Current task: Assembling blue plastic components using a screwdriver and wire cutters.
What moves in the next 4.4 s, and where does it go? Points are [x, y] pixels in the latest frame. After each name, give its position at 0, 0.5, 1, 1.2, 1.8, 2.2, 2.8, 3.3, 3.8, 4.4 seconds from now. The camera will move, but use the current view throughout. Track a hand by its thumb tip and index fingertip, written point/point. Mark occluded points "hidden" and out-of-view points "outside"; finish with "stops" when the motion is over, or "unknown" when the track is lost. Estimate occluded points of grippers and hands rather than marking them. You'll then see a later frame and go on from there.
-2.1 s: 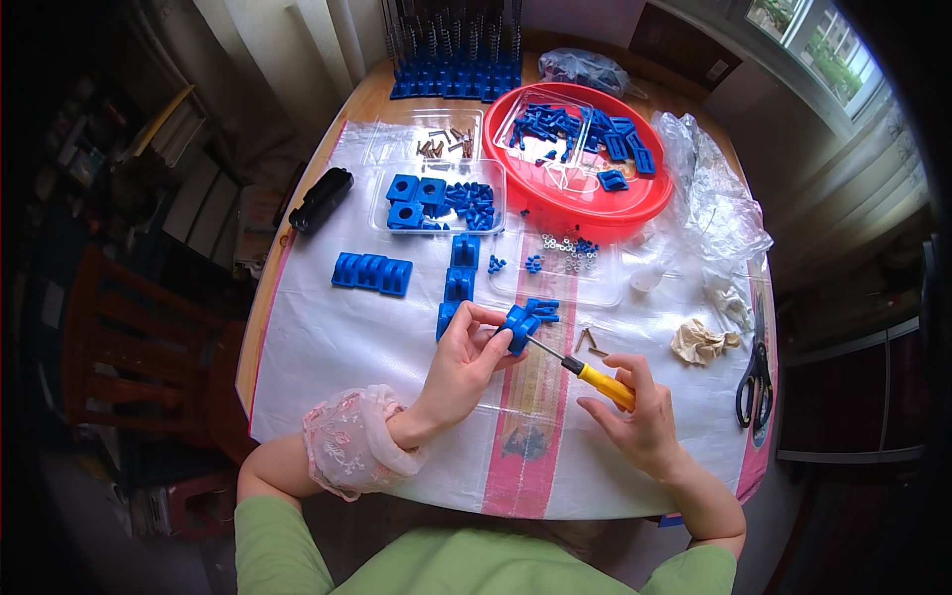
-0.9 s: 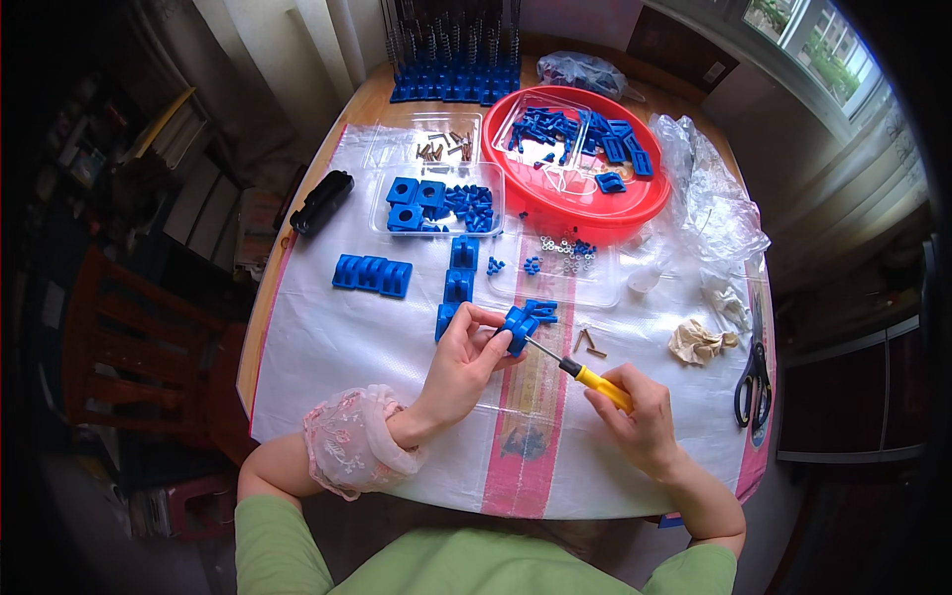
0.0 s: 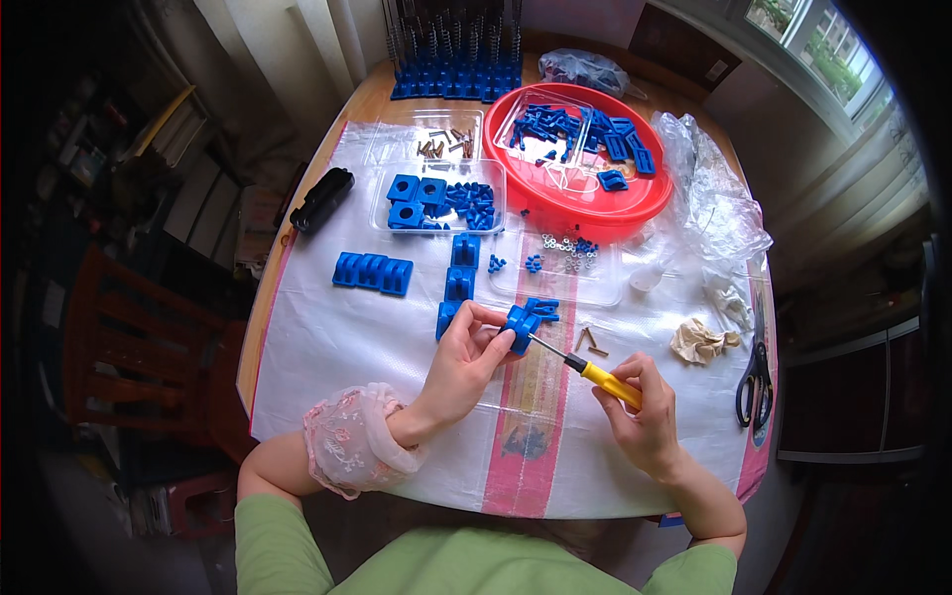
left hand: [510, 333]/[504, 323] [511, 334]/[507, 322] [511, 336]/[507, 326] [512, 340]/[508, 329] [513, 337]/[508, 325] [514, 340]/[509, 328] [523, 345]/[530, 309] [526, 351]/[528, 305] [525, 348]/[528, 327] [524, 347]/[536, 332]

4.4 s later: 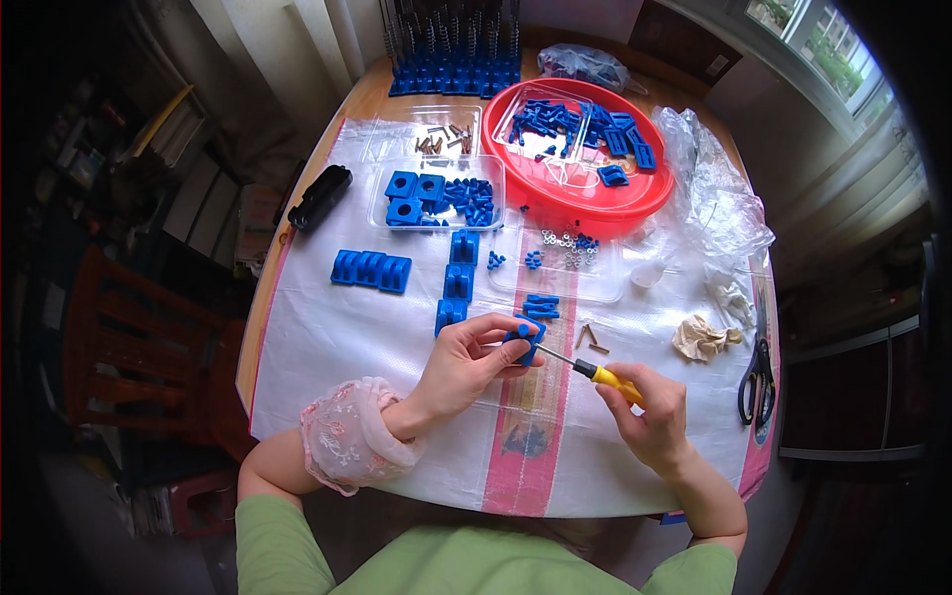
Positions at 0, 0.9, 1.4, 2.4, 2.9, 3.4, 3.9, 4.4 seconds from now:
yellow-handled screwdriver: [598, 373] [598, 382] [596, 386] [598, 402] [598, 397] [614, 378] [601, 391] [601, 390]
blue plastic bracket with pivot stem: [525, 341] [525, 348] [525, 350] [528, 364] [528, 363] [529, 347] [531, 350] [529, 355]
left hand: [524, 344]/[536, 328] [527, 355]/[539, 337] [527, 360]/[539, 345] [532, 371]/[542, 353] [532, 371]/[542, 353] [525, 346]/[539, 328] [523, 344]/[538, 331] [531, 355]/[543, 340]
right hand: [599, 387]/[610, 372] [600, 392]/[604, 385] [610, 380]/[591, 405] [590, 410]/[602, 396] [592, 404]/[597, 398] [611, 383]/[610, 376] [600, 399]/[609, 379] [602, 398]/[607, 382]

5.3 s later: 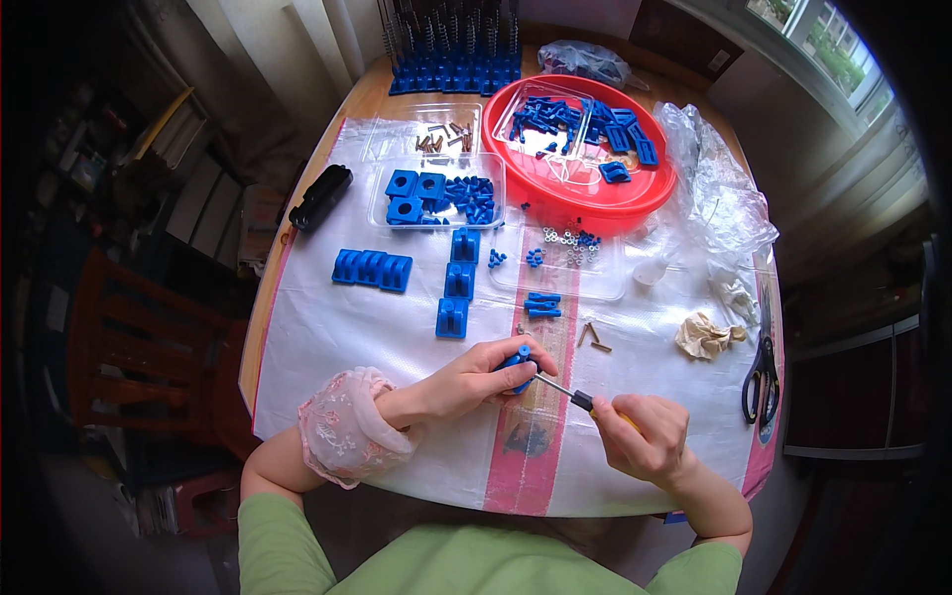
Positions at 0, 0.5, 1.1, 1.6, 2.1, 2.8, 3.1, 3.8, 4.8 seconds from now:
yellow-handled screwdriver: [595, 406] [597, 408] [596, 403] [605, 387] [596, 417] [598, 420] [601, 398] [604, 383] [604, 391]
blue plastic bracket with pivot stem: [518, 367] [520, 367] [520, 365] [526, 363] [540, 411] [551, 399] [551, 375] [539, 350] [536, 362]
left hand: [537, 369]/[554, 372] [537, 387]/[556, 371] [538, 385]/[554, 366] [541, 382]/[552, 340] [556, 428]/[566, 400] [558, 418]/[577, 387] [547, 388]/[560, 366] [534, 350]/[546, 333] [536, 364]/[551, 348]
right hand: [606, 409]/[599, 401] [604, 411]/[601, 404] [594, 410]/[604, 393] [593, 409]/[593, 366] [564, 420]/[566, 400] [570, 421]/[574, 401] [581, 408]/[592, 377] [607, 392]/[608, 373] [623, 397]/[605, 389]

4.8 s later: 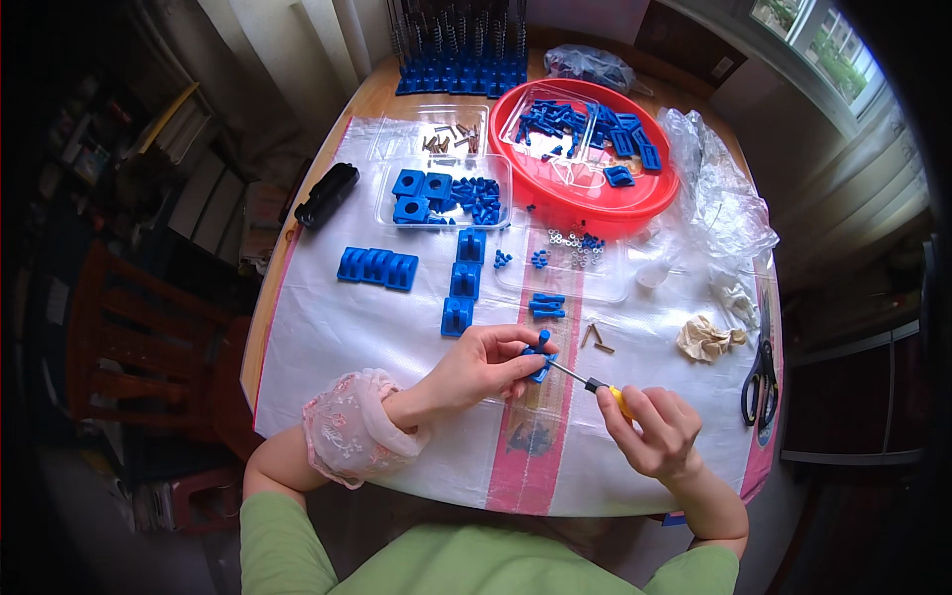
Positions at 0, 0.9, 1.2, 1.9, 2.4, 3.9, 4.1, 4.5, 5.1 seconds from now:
left hand: [540, 363]/[555, 348] [539, 373]/[560, 357] [531, 380]/[568, 368] [538, 368]/[566, 349] [526, 365]/[534, 351] [520, 372]/[526, 360] stops
right hand: [626, 397]/[609, 389] [596, 402]/[595, 392] [591, 403]/[595, 390] [597, 397]/[603, 382] [596, 398]/[605, 380] [599, 402]/[603, 389] [602, 401]/[604, 389] [604, 393]/[605, 380] [597, 391]/[598, 374]

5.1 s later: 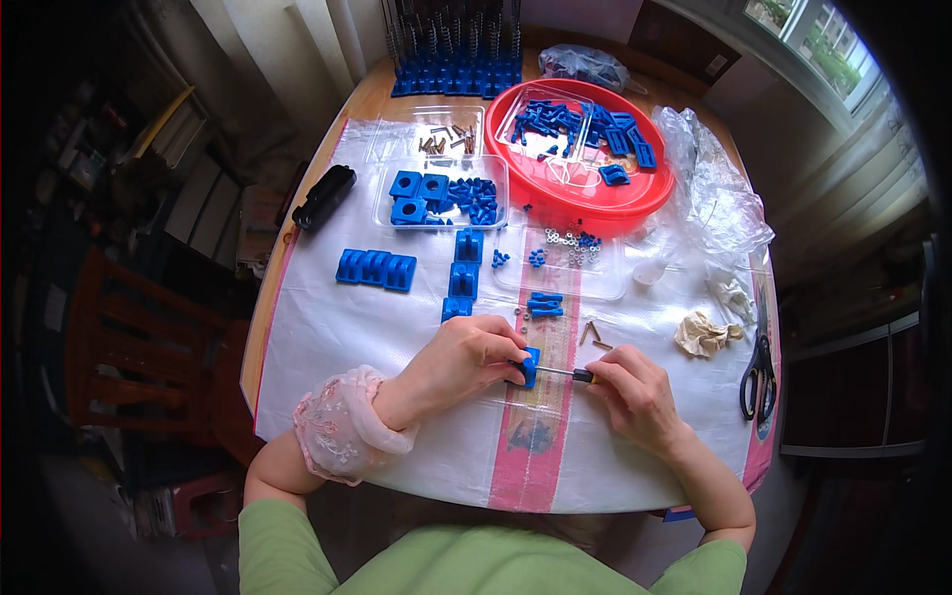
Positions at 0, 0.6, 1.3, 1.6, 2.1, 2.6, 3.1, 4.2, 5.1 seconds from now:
yellow-handled screwdriver: [595, 378] [594, 378] [627, 394] [607, 428] [628, 398] [622, 390] [622, 398] [592, 380] [575, 392]
blue plastic bracket with pivot stem: [525, 367] [524, 367] [536, 369] [554, 385] [561, 384] [560, 384] [563, 380] [514, 339] [520, 352]
left hand: [517, 375]/[527, 362] [516, 375]/[526, 362] [529, 368]/[538, 357] [553, 407]/[568, 389] [555, 420]/[572, 358] [553, 415]/[569, 359] [554, 406]/[575, 353] [502, 311]/[536, 323] [513, 314]/[539, 335]
right hand: [595, 388]/[597, 371] [596, 385]/[596, 373] [590, 401]/[596, 370] [565, 413]/[576, 395] [584, 393]/[596, 385] [582, 393]/[590, 382] [584, 395]/[591, 386] [586, 389]/[592, 364] [577, 405]/[576, 380]

